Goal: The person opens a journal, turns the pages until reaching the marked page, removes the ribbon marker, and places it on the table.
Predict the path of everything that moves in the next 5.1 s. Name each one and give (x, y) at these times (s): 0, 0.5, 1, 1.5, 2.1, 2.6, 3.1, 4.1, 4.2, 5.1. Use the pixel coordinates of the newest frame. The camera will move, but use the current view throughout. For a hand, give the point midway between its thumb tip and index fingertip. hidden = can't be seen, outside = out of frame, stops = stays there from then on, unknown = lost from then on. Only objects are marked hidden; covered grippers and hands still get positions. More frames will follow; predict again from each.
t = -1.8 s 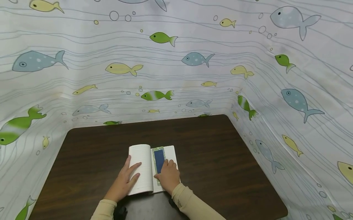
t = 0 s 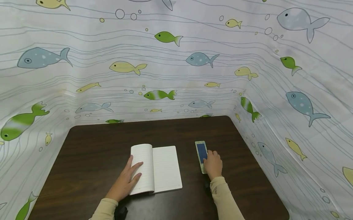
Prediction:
right hand: (201, 156) (170, 177) (169, 176) (169, 175) (169, 174) (169, 174) (168, 172) (168, 171) (168, 168) (170, 159)

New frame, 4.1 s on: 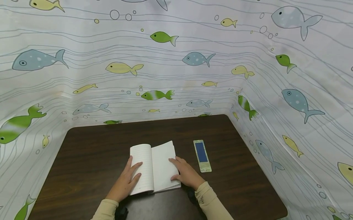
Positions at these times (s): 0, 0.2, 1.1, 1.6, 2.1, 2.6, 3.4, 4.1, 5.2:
right hand: (166, 170) (167, 168) (168, 159) (164, 160) (159, 163) (153, 166) (147, 175) (146, 175) (152, 174)

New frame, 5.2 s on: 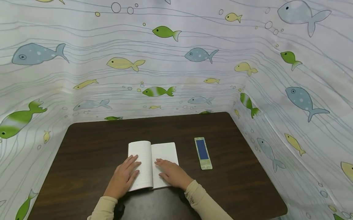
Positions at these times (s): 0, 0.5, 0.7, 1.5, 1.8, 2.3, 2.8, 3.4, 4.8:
right hand: (153, 171) (165, 174) (167, 175) (167, 174) (167, 174) (166, 173) (166, 172) (165, 166) (160, 158)

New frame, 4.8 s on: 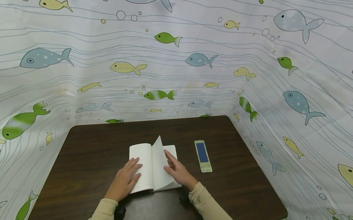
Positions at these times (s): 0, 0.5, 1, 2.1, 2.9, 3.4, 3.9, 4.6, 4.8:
left hand: (137, 171) (137, 171) (137, 171) (129, 164) (137, 171) stops
right hand: (161, 159) (152, 167) (146, 173) (141, 180) unknown

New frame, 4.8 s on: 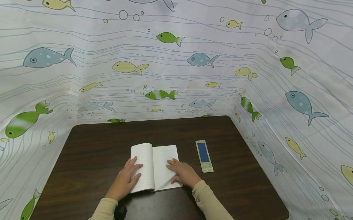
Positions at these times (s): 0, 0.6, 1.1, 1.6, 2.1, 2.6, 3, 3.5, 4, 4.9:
left hand: (138, 172) (138, 172) (138, 172) (138, 172) (138, 172) (136, 171) (135, 170) (129, 161) (138, 171) (139, 172)
right hand: (165, 176) (165, 175) (167, 166) (167, 162) (159, 162) (147, 175) (141, 185) (141, 185) (144, 184) (160, 178)

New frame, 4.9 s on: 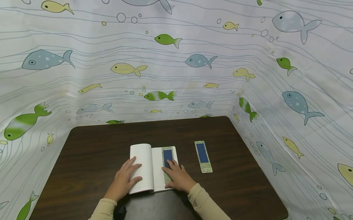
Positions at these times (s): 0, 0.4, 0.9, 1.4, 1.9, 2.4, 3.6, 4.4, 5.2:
journal with white lined pages: (153, 169) (152, 169) (152, 169) (153, 168) (152, 168) (152, 168) (153, 168) (154, 168) (161, 168)
green and blue bookmark: (168, 165) (169, 165) (172, 165) (174, 163) (198, 149) (219, 153) stops
left hand: (138, 173) (138, 173) (137, 173) (138, 173) (137, 173) (137, 173) (137, 172) (140, 168) (152, 171)
right hand: (159, 178) (162, 175) (166, 171) (172, 165) (198, 150) (220, 153) (222, 152) (179, 156) (158, 161)

